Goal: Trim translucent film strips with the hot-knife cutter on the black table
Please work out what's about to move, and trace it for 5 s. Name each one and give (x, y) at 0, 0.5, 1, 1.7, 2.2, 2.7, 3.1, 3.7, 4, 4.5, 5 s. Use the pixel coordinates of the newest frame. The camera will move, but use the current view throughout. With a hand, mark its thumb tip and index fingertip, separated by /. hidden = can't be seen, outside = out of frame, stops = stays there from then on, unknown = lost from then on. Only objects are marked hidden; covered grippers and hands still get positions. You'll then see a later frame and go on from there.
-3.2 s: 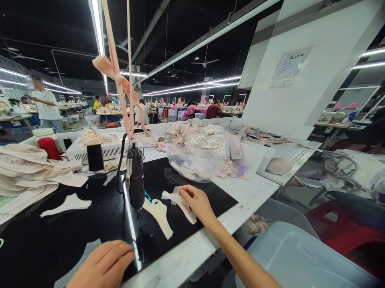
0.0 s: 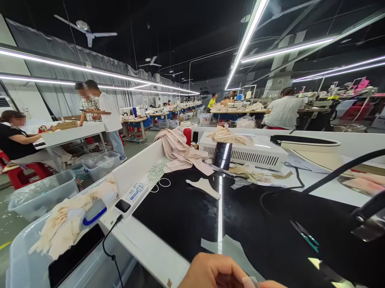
translucent film piece: hidden hidden outside (223, 279) outside outside outside (237, 264) (234, 258) stops

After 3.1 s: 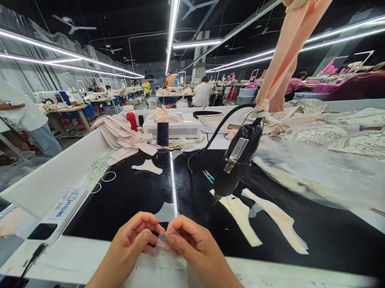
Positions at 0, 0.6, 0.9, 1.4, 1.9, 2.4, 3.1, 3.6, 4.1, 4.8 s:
black hot-knife cutter: (238, 158) (238, 158) (238, 158) (238, 158) (238, 158) (238, 158) (238, 158) (238, 158) (236, 157) (200, 158)
translucent film piece: (167, 212) (167, 212) (170, 214) (169, 216) (170, 215) (170, 215) (172, 209) (173, 211) (181, 220) (182, 223)
translucent film piece: (164, 247) (170, 219) (170, 214) (169, 216) (170, 215) (170, 215) (172, 209) (173, 211) (181, 220) (182, 223)
left hand: (153, 228)/(159, 227) (170, 210)/(166, 216) (161, 207)/(160, 212) (162, 209)/(163, 217) (164, 209)/(165, 214) (165, 209)/(165, 213) (171, 215)/(176, 214) (177, 222)/(176, 214) (184, 239)/(179, 224) (182, 233)/(180, 224)
right hand: (165, 233)/(167, 243) (182, 220)/(174, 222) (180, 212)/(172, 213) (179, 216)/(171, 213) (179, 215)/(172, 214) (180, 214)/(173, 217) (180, 213)/(173, 215) (184, 216)/(175, 213) (230, 169)/(245, 147) (189, 173)/(198, 165)

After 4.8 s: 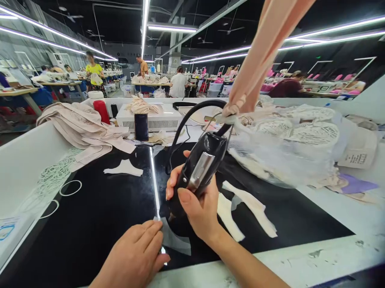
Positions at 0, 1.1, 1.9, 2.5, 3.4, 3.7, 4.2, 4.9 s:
black hot-knife cutter: (199, 172) (186, 172) (179, 170) (217, 187) (252, 209) (250, 211) (250, 209) (249, 201)
translucent film piece: (167, 235) (166, 234) (167, 234) (166, 231) (163, 225) (184, 244) stops
translucent film piece: (167, 235) (166, 234) (167, 234) (166, 231) (163, 225) (184, 244) stops
left hand: (169, 252)/(165, 234) (167, 251)/(163, 235) (169, 251)/(164, 234) (168, 251)/(166, 231) (179, 245)/(181, 247) (182, 240)/(182, 245) (181, 243)/(182, 248) (178, 245)/(182, 249)
right hand: (178, 186)/(187, 171) (163, 182)/(175, 175) (160, 177)/(167, 172) (193, 200)/(198, 187) (216, 223)/(219, 202) (209, 222)/(219, 202) (207, 220)/(219, 203) (213, 209)/(218, 198)

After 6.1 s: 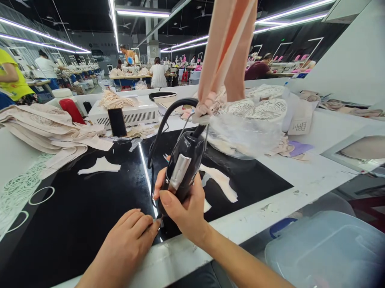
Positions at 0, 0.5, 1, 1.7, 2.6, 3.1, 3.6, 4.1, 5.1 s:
black hot-knife cutter: (182, 170) (187, 174) (186, 169) (124, 181) (111, 182) (106, 181) (105, 188) (119, 170) (141, 165)
translucent film piece: (160, 222) (160, 222) (141, 216) (123, 234) (123, 232) (119, 233) (121, 232) (136, 224) (135, 226)
translucent film piece: (160, 222) (160, 222) (141, 216) (123, 234) (123, 232) (119, 233) (121, 232) (136, 224) (135, 226)
left hand: (153, 228)/(160, 225) (152, 227)/(160, 222) (143, 234)/(151, 221) (111, 243)/(114, 238) (107, 238)/(110, 234) (96, 237)/(105, 232) (94, 240)/(110, 232) (95, 247)/(119, 235) (115, 236)/(129, 212)
right hand: (155, 189)/(172, 180) (159, 191)/(174, 178) (158, 187)/(171, 175) (95, 204)/(110, 182) (78, 209)/(96, 188) (77, 203)/(96, 181) (79, 207)/(93, 183) (92, 190)/(102, 170) (116, 179)/(130, 164)

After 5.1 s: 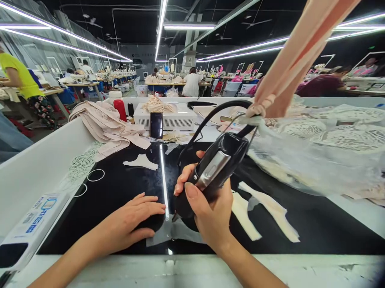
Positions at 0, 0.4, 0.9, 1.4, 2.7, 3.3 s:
black hot-knife cutter: (211, 173) (208, 173) (196, 173) (195, 175) (222, 172) (206, 177)
translucent film piece: (171, 230) (171, 228) (170, 224) (168, 225) (165, 220) (162, 226)
translucent film piece: (171, 230) (171, 228) (170, 224) (168, 225) (165, 220) (162, 226)
left hand: (151, 233)/(167, 214) (156, 242)/(173, 219) (157, 253)/(169, 216) (158, 254)/(173, 210) (147, 218)/(151, 221) (163, 254)/(174, 218)
right hand: (181, 180)/(197, 169) (179, 181)/(196, 169) (170, 180)/(186, 171) (171, 183)/(184, 171) (194, 176)/(208, 165) (177, 185)/(193, 175)

